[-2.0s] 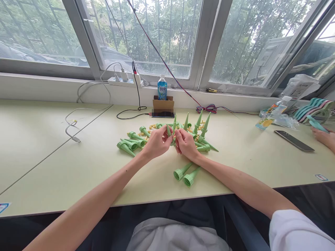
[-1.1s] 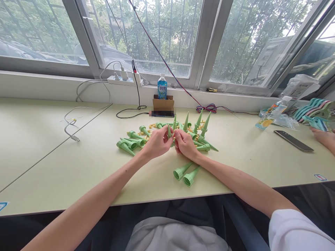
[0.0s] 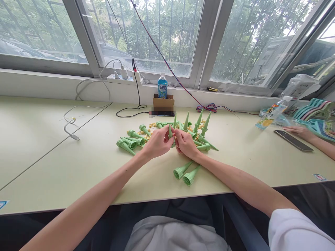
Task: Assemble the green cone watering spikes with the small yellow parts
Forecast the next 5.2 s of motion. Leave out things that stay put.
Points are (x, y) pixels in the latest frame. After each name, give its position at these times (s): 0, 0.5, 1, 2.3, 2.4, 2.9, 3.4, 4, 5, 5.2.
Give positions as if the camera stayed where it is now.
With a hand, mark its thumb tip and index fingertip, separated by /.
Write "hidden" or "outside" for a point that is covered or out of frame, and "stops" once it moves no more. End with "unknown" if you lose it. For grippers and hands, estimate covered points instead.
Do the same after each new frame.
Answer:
left hand: (175, 138)/(175, 136) (176, 139)/(176, 136) (175, 139)/(175, 137) (170, 139)/(171, 139) (171, 139)/(171, 139) (172, 139)/(173, 136) (172, 139)/(172, 137) (172, 139)/(170, 139) (174, 140)/(180, 128) (175, 138)/(177, 128)

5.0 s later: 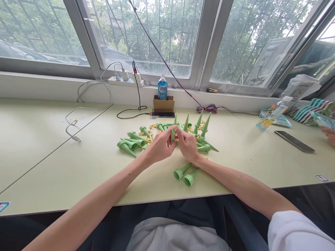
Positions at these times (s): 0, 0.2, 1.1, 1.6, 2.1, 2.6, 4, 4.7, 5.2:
left hand: (175, 141)/(180, 129) (175, 139)/(178, 129) (174, 138)/(175, 131) (174, 137)/(174, 130) (175, 136)/(174, 132) (175, 136)/(173, 132) (173, 137)/(173, 131) (176, 131)/(172, 131) (177, 134)/(173, 131)

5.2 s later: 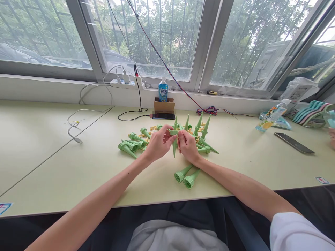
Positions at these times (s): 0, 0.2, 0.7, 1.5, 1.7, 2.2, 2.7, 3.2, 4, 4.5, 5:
left hand: (177, 136)/(174, 133) (177, 137)/(174, 132) (177, 135)/(173, 131) (174, 138)/(173, 134) (174, 138)/(173, 135) (173, 139)/(175, 138) (173, 139)/(173, 140) (173, 140)/(173, 141) (175, 134)/(174, 136) (176, 133)/(174, 136) (179, 134)/(175, 131)
right hand: (179, 131)/(181, 141) (179, 132)/(181, 141) (178, 132)/(180, 141) (174, 135)/(178, 145) (173, 135)/(177, 145) (173, 136)/(177, 146) (173, 136)/(177, 146) (172, 137)/(176, 147) (176, 135)/(177, 144) (177, 134)/(178, 145) (179, 133)/(180, 145)

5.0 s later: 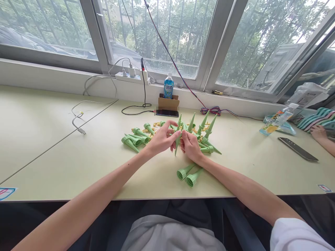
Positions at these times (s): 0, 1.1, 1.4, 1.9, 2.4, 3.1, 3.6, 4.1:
green cone watering spike: (177, 142) (179, 137) stops
left hand: (184, 132)/(179, 128) (184, 134)/(180, 127) (184, 134)/(180, 128) (184, 134)/(181, 131) (186, 134)/(182, 132) (187, 134)/(184, 135) stops

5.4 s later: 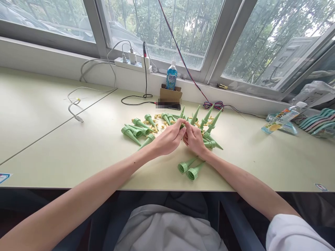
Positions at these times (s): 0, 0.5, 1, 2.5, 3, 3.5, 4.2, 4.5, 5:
left hand: (187, 129)/(190, 127) (181, 118)/(182, 121) (188, 127)/(186, 123) (188, 129)/(186, 127) (188, 130)/(186, 126) (188, 130)/(184, 127) stops

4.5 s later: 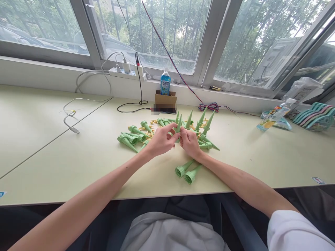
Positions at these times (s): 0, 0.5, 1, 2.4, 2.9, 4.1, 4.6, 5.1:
left hand: (182, 135)/(180, 132) (182, 135)/(180, 133) (183, 135)/(180, 133) (179, 138)/(175, 137) (178, 138)/(174, 138) (178, 139)/(176, 137) stops

